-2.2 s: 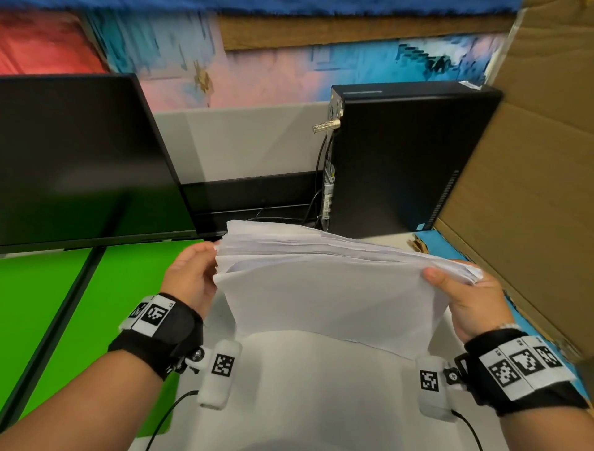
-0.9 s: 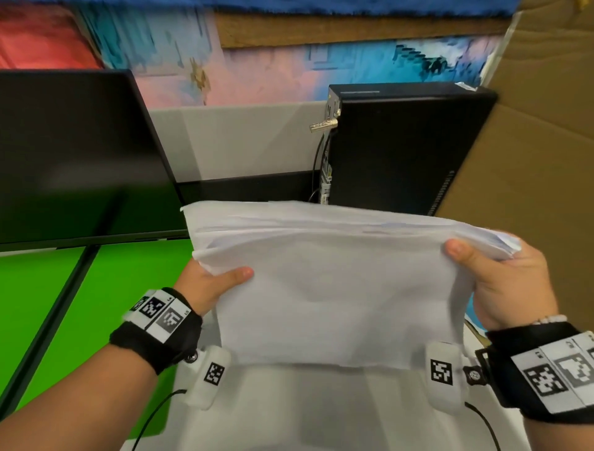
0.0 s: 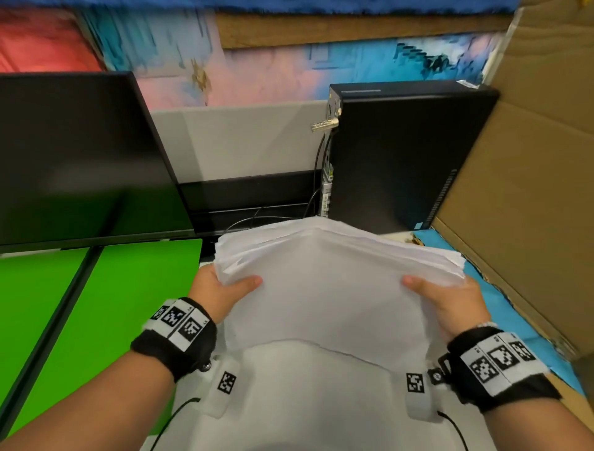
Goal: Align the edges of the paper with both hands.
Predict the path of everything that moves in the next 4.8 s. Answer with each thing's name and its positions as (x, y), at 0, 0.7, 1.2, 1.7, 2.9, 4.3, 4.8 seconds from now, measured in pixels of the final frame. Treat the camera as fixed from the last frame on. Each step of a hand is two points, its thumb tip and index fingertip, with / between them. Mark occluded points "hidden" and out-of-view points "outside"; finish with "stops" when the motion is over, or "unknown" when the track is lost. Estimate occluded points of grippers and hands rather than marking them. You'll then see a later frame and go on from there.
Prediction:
stack of white paper: (332, 286) (334, 280) (333, 284) (336, 287) (329, 290) (334, 296) (342, 255)
left hand: (266, 281)/(257, 263) (241, 242)/(240, 241) (241, 240)/(231, 236) (230, 235)/(233, 234) (237, 252)/(239, 237) (259, 284)/(247, 246) (277, 261)/(265, 250)
right hand: (402, 278)/(413, 261) (437, 252)/(433, 252) (440, 250)/(436, 251) (405, 283)/(420, 260) (432, 251)/(429, 256) (415, 296)/(414, 263) (401, 272)/(408, 251)

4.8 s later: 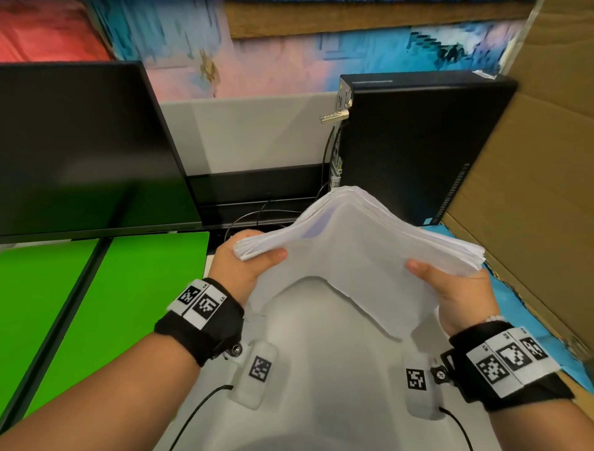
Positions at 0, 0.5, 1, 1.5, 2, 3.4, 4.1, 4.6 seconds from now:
stack of white paper: (351, 249) (348, 281) (350, 284) (335, 271) (357, 229) (351, 248) (359, 255) (355, 247)
left hand: (285, 255)/(273, 243) (255, 234)/(261, 229) (283, 255)/(262, 230) (335, 260)/(334, 195) (304, 208)/(290, 185) (321, 218)/(304, 191) (312, 212)/(284, 173) (325, 225)/(302, 197)
right hand: (412, 267)/(419, 246) (451, 244)/(444, 256) (417, 263)/(430, 248) (374, 256)/(377, 252) (428, 209)/(498, 166) (392, 217)/(406, 179) (450, 180)/(457, 163) (393, 215)/(419, 203)

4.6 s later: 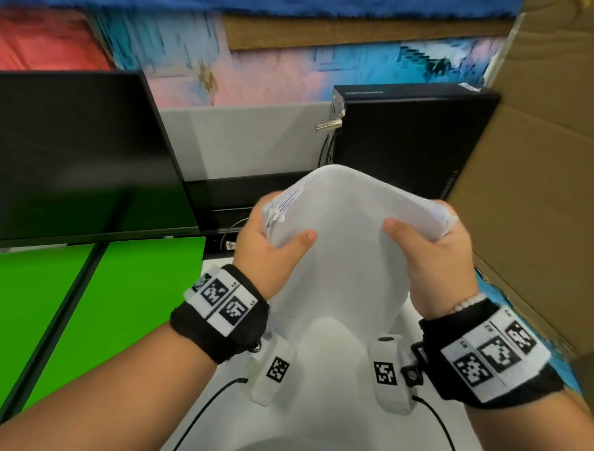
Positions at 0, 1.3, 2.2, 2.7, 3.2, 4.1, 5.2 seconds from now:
stack of white paper: (348, 249) (325, 259) (330, 271) (336, 271) (330, 268) (332, 276) (334, 282)
left hand: (319, 228)/(297, 201) (267, 263)/(254, 253) (246, 228)/(253, 226) (270, 255)/(255, 232) (274, 247)/(269, 237) (239, 232)/(244, 236) (271, 254)/(227, 205)
right hand: (384, 218)/(408, 207) (393, 266)/(401, 265) (425, 232)/(422, 241) (411, 253)/(418, 233) (384, 259)/(395, 247) (430, 238)/(420, 244) (400, 271)/(411, 257)

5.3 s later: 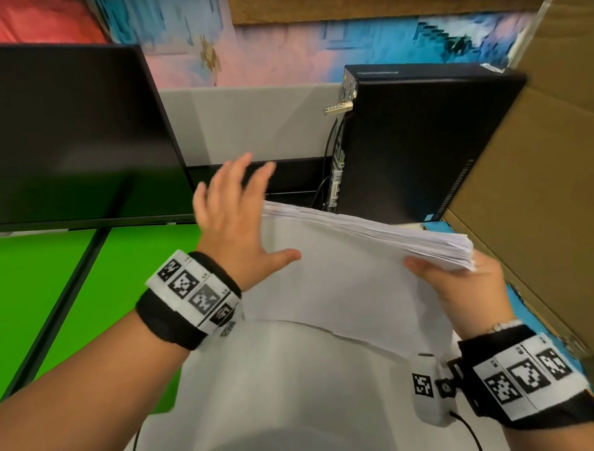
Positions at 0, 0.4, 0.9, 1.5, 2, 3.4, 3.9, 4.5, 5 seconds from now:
stack of white paper: (348, 277) (369, 270) (362, 216) (367, 233) (360, 233) (350, 243) (357, 243) (336, 248) (248, 255)
left hand: (302, 251)/(265, 163) (328, 221)/(330, 227) (294, 220)/(293, 202) (304, 205)/(321, 167) (328, 196)/(316, 175) (305, 218)/(298, 207) (298, 197)/(299, 177) (291, 237)/(286, 224) (204, 249)/(196, 240)
right hand: (404, 257)/(417, 244) (412, 245)/(422, 240) (428, 208)/(443, 174) (457, 182)/(448, 154) (397, 201)/(416, 177) (387, 228)/(406, 208) (427, 191)/(443, 162) (369, 242)/(380, 227) (287, 308)/(288, 275)

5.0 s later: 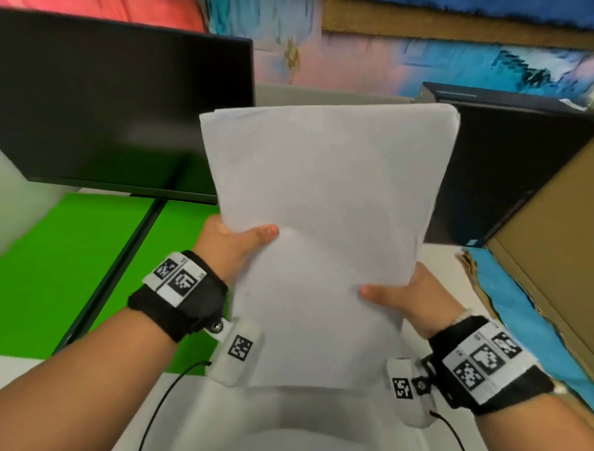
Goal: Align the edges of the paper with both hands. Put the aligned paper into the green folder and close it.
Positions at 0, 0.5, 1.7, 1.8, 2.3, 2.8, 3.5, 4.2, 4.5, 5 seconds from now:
stack of white paper: (327, 244) (215, 289) (246, 317) (234, 318) (239, 333) (241, 335) (241, 332) (241, 332) (241, 332) hidden
green folder with black spine: (119, 272) (111, 272) (179, 315) (184, 317) (184, 317) (184, 317) (197, 324) (189, 325) (138, 326) (267, 335)
left hand: (279, 232)/(277, 222) (121, 279)/(108, 271) (171, 323)/(163, 332) (176, 312)/(157, 331) (186, 338)/(170, 340) (179, 330)/(163, 335) (100, 282)/(66, 284) (42, 288)/(69, 251) (45, 237)/(100, 212) (273, 337)/(277, 318)
right hand: (362, 298)/(357, 269) (248, 303)/(254, 289) (270, 333)/(288, 321) (268, 336)/(287, 319) (277, 350)/(295, 330) (278, 356)/(316, 323) (241, 383)/(247, 330) (246, 384)/(249, 331) (241, 383)/(248, 332) (322, 358)/(328, 353)

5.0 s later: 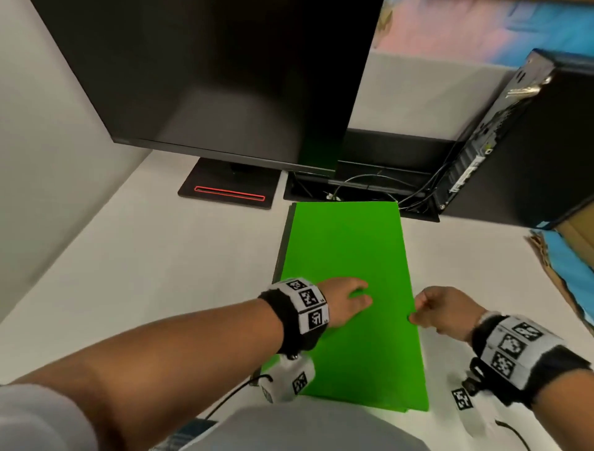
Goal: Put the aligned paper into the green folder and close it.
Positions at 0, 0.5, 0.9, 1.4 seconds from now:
green folder with black spine: (349, 299) (340, 299) (321, 289) (268, 286)
left hand: (371, 300)/(365, 284) (293, 273)/(273, 266) (271, 258)/(256, 254) (208, 248)/(209, 251)
right hand: (411, 323)/(421, 318) (393, 300)/(399, 316) (361, 297)/(373, 305) (324, 277)/(329, 286)

